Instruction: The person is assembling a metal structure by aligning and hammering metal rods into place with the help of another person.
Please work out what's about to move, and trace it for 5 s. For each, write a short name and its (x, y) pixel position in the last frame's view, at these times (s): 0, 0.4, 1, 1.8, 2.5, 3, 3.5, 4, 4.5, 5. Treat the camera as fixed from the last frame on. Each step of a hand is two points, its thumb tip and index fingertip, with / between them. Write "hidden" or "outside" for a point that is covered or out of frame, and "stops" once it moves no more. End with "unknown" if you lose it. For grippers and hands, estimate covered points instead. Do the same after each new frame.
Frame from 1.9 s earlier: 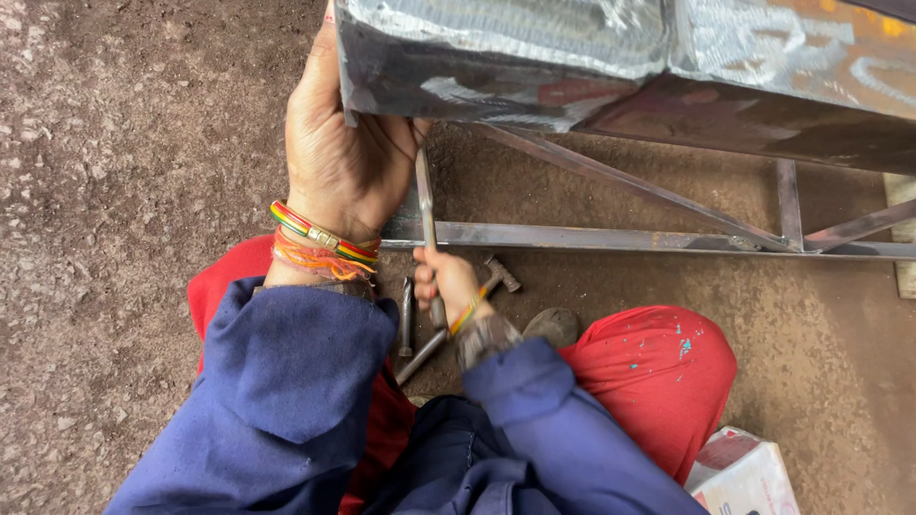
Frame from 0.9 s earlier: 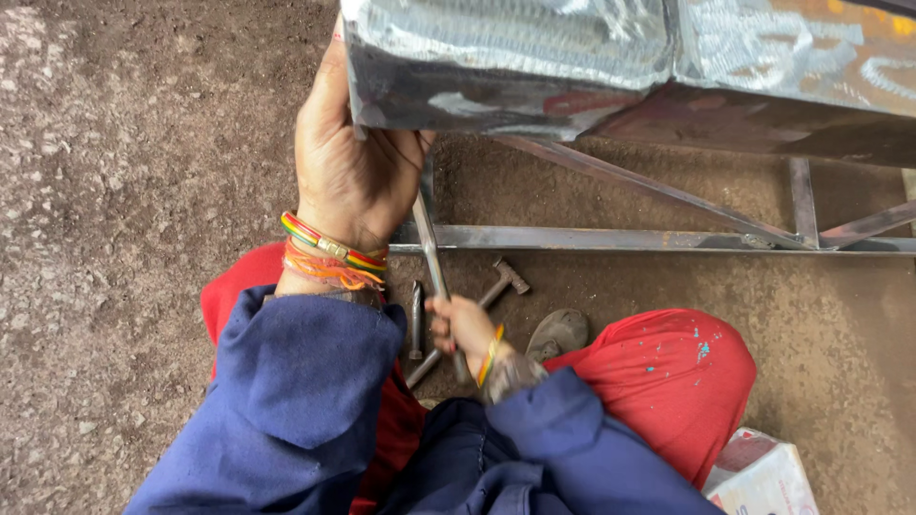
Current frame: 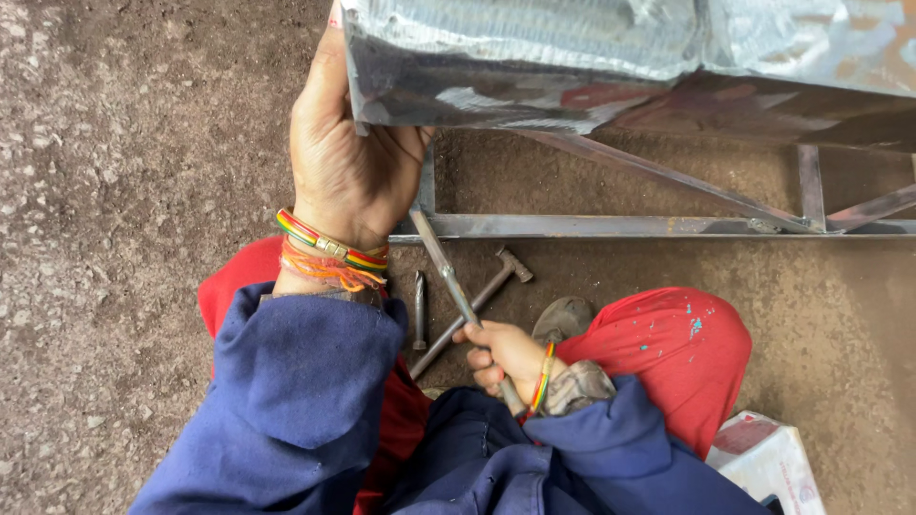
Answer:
long steel chisel: (467, 310) (463, 298) (454, 297) (437, 235) (428, 289) (434, 277) (433, 264) (428, 271) (433, 274) (425, 241)
left hand: (328, 25)/(385, 14) (318, 6)/(376, 10) (322, 9)/(378, 8) (343, 21)/(392, 16) (348, 29)/(395, 9) (347, 42)/(395, 15) (338, 35)/(399, 8) (370, 48)/(409, 21) (360, 45)/(409, 26) (357, 47)/(401, 21)
right hand: (468, 323)/(461, 335) (463, 308)/(457, 322) (460, 315)/(458, 334) (422, 239)/(427, 252) (421, 293)/(425, 308) (424, 282)/(428, 296) (418, 264)/(424, 277) (417, 274)/(423, 286) (424, 287)/(424, 286) (414, 243)/(416, 252)

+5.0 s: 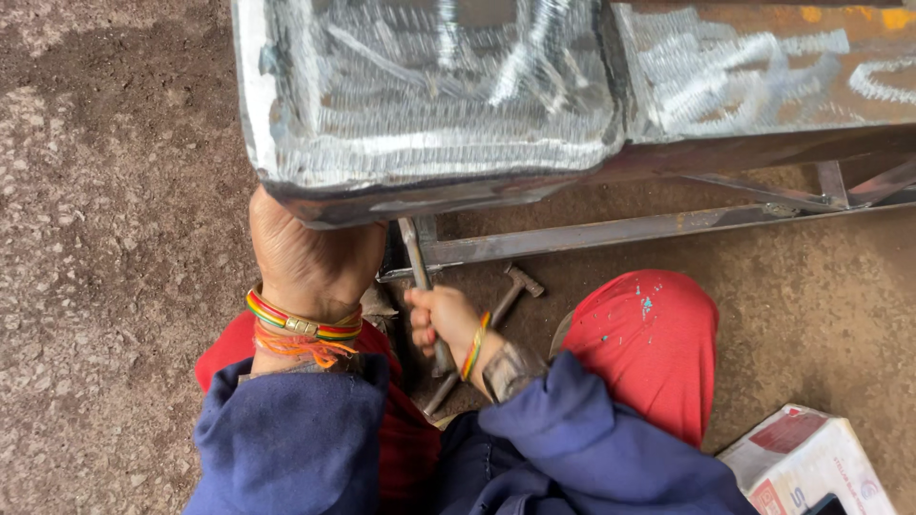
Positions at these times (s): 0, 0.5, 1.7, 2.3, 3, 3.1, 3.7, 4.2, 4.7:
long steel chisel: (421, 279) (421, 288) (432, 242) (455, 322) (439, 292) (435, 261) (426, 249) stops
left hand: (296, 139)/(336, 104) (282, 138)/(327, 102) (285, 151)/(333, 123) (263, 149)/(327, 121) (456, 285)/(454, 297) (447, 264)/(449, 273) (437, 250)/(441, 258) (430, 245)/(437, 255) (432, 240)/(438, 251)
right hand: (410, 282)/(413, 291) (412, 293)/(411, 303) (438, 273)/(445, 266) (486, 364)/(496, 357) (492, 352)/(491, 333) (479, 311)/(477, 292) (471, 302)/(472, 275) (462, 304)/(464, 273) (467, 293)/(469, 260)

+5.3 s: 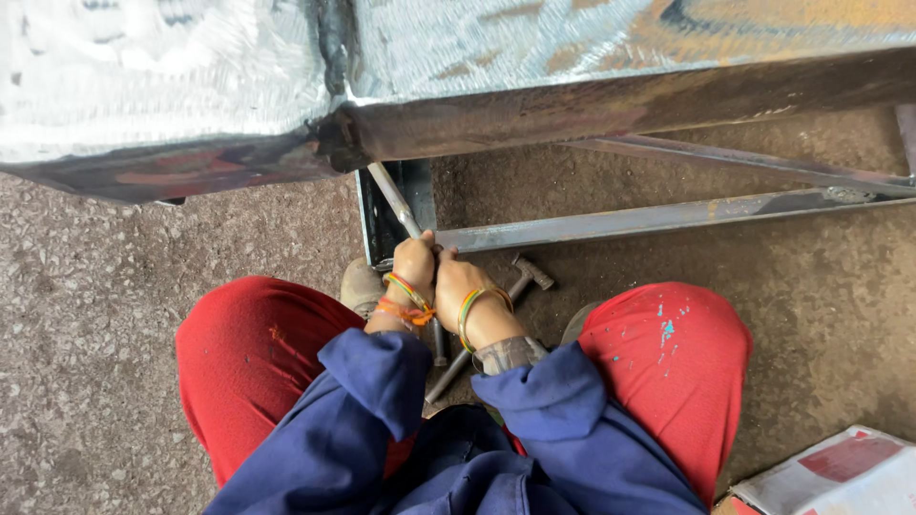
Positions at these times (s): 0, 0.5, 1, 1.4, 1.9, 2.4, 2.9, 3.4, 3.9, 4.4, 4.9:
long steel chisel: (418, 236) (419, 244) (527, 215) (532, 194) (552, 190) (534, 197) (516, 194) (448, 221) (456, 294) (452, 315) (452, 329)
left hand: (428, 228)/(434, 238) (436, 241)/(441, 249) (541, 239)/(550, 238) (547, 204)/(556, 199) (566, 203)/(578, 196) (536, 200)/(546, 193) (519, 203)/(527, 196) (487, 238)/(481, 225) (471, 319)/(459, 287) (469, 324)/(469, 315) (469, 338)/(468, 330)
right hand: (445, 277)/(453, 250) (450, 294)/(454, 271) (551, 285)/(562, 285) (566, 238)/(581, 225) (591, 233)/(599, 221) (554, 227)/(565, 209) (536, 231)/(545, 213) (489, 282)/(497, 264) (491, 346)/(487, 340) (486, 359)/(493, 350) (483, 378)/(487, 370)

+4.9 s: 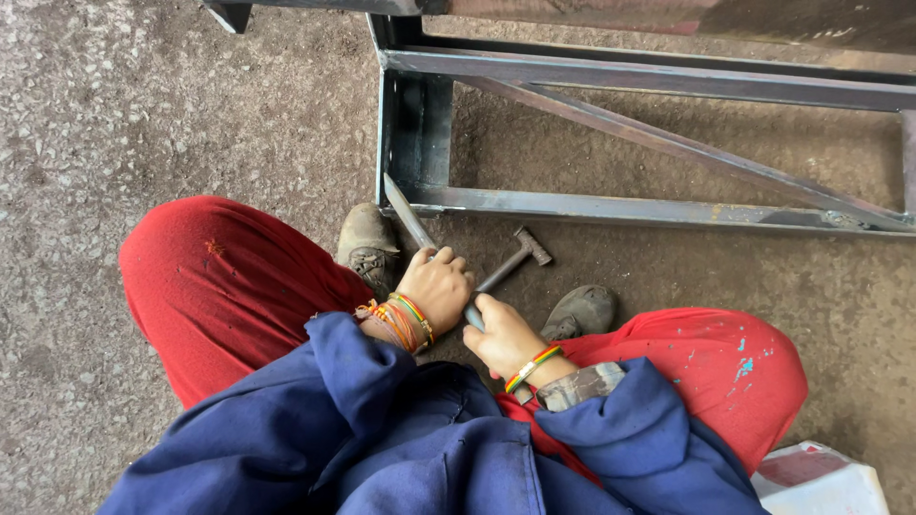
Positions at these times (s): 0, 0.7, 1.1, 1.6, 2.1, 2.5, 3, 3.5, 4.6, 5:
long steel chisel: (445, 275) (444, 271) (446, 284) (457, 275) (483, 245) (493, 241) (460, 165) (390, 130) (455, 118) (453, 127)
rusty metal hammer: (484, 289) (484, 289) (484, 289) (484, 289) (484, 289) (484, 289) (484, 289) (478, 274) (701, 306) (872, 414)
left hand: (460, 287)/(461, 281) (457, 292)/(454, 288) (460, 303)/(456, 296) (468, 296)/(464, 283) (488, 259)/(479, 253) (484, 249)/(488, 239) (456, 176)/(463, 166) (424, 142)/(400, 164) (472, 134)/(452, 143) (472, 140)/(451, 142)
right hand: (468, 324)/(473, 319) (465, 328)/(466, 320) (467, 331)/(470, 326) (472, 317)/(477, 320) (654, 217)/(616, 219) (625, 218)/(622, 214) (492, 247)/(492, 249) (470, 250)/(474, 253) (621, 252)/(628, 244) (643, 257)/(667, 236)

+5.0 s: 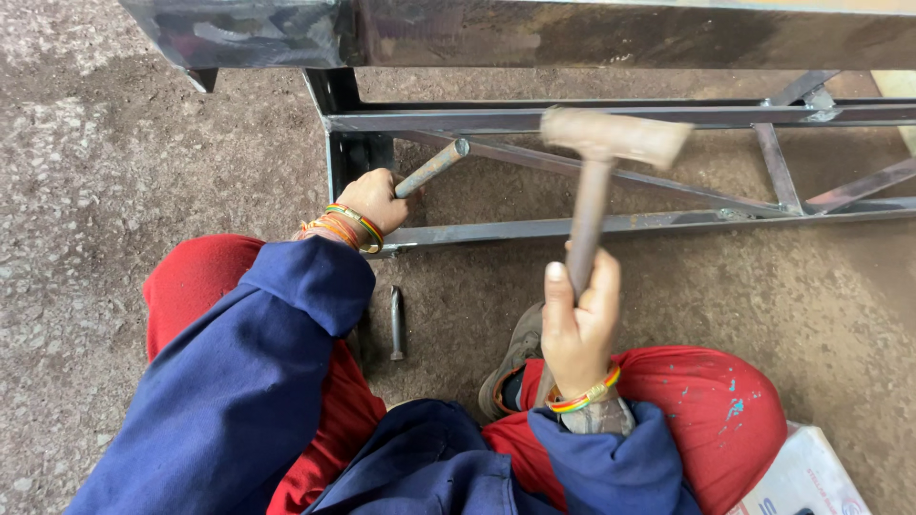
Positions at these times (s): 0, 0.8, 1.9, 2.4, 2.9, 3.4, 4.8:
long steel chisel: (404, 187) (387, 161) (398, 175) (391, 179) (389, 185) (402, 232) (422, 181)
rusty metal hammer: (585, 236) (605, 244) (583, 219) (586, 215) (543, 244) (572, 233) (554, 268)
left hand: (420, 196)/(404, 200) (417, 168)/(384, 191) (426, 180)/(400, 188) (404, 185)/(397, 187) (402, 197)/(409, 190) (413, 243)/(403, 240) (425, 185)/(431, 178)
right hand: (557, 261)/(574, 244) (541, 269)/(549, 258) (529, 269)/(541, 256) (512, 279)/(529, 266) (489, 287)/(509, 272) (534, 281)/(549, 268) (521, 308)/(540, 300)

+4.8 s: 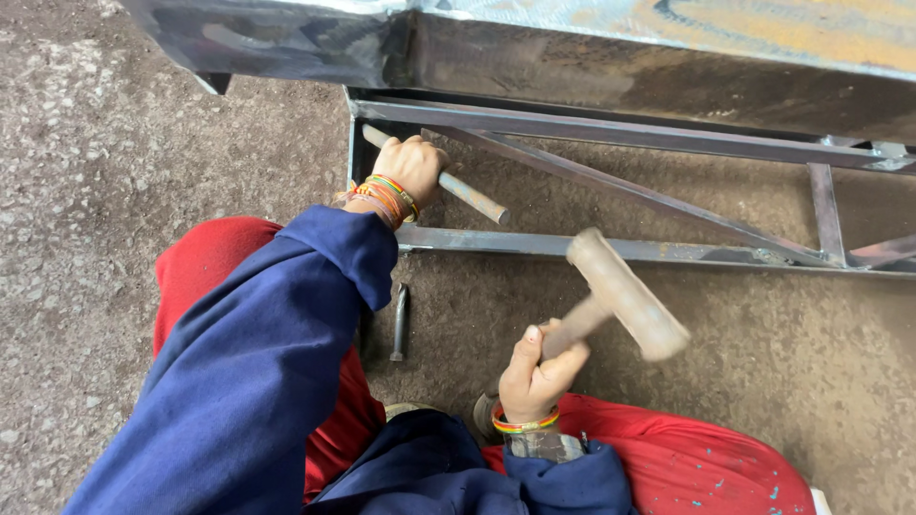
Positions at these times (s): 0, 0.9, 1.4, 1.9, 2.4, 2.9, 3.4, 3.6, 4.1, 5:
long steel chisel: (432, 175) (433, 181) (449, 198) (430, 178) (444, 177) (444, 169) (436, 167) (441, 167) (449, 184) (452, 170)
rusty metal hammer: (571, 329) (560, 324) (569, 326) (581, 332) (570, 328) (571, 325) (536, 291) (613, 329) (585, 302) (591, 328)
left hand: (435, 179)/(442, 172) (431, 188)/(438, 184) (446, 199)/(448, 199) (432, 182)/(437, 180) (442, 175)/(439, 178) (440, 172)/(438, 174) (438, 168)/(440, 166) (440, 175)/(436, 169) (449, 181)/(445, 186) (452, 168)/(446, 174)
right hand: (522, 329)/(543, 321) (522, 325)/(540, 324) (530, 328)/(550, 323) (537, 330)/(556, 327) (530, 329)/(550, 322) (530, 327)/(550, 320) (519, 311)/(535, 305) (545, 312)/(560, 314) (552, 305)/(567, 303) (541, 321)/(558, 320)

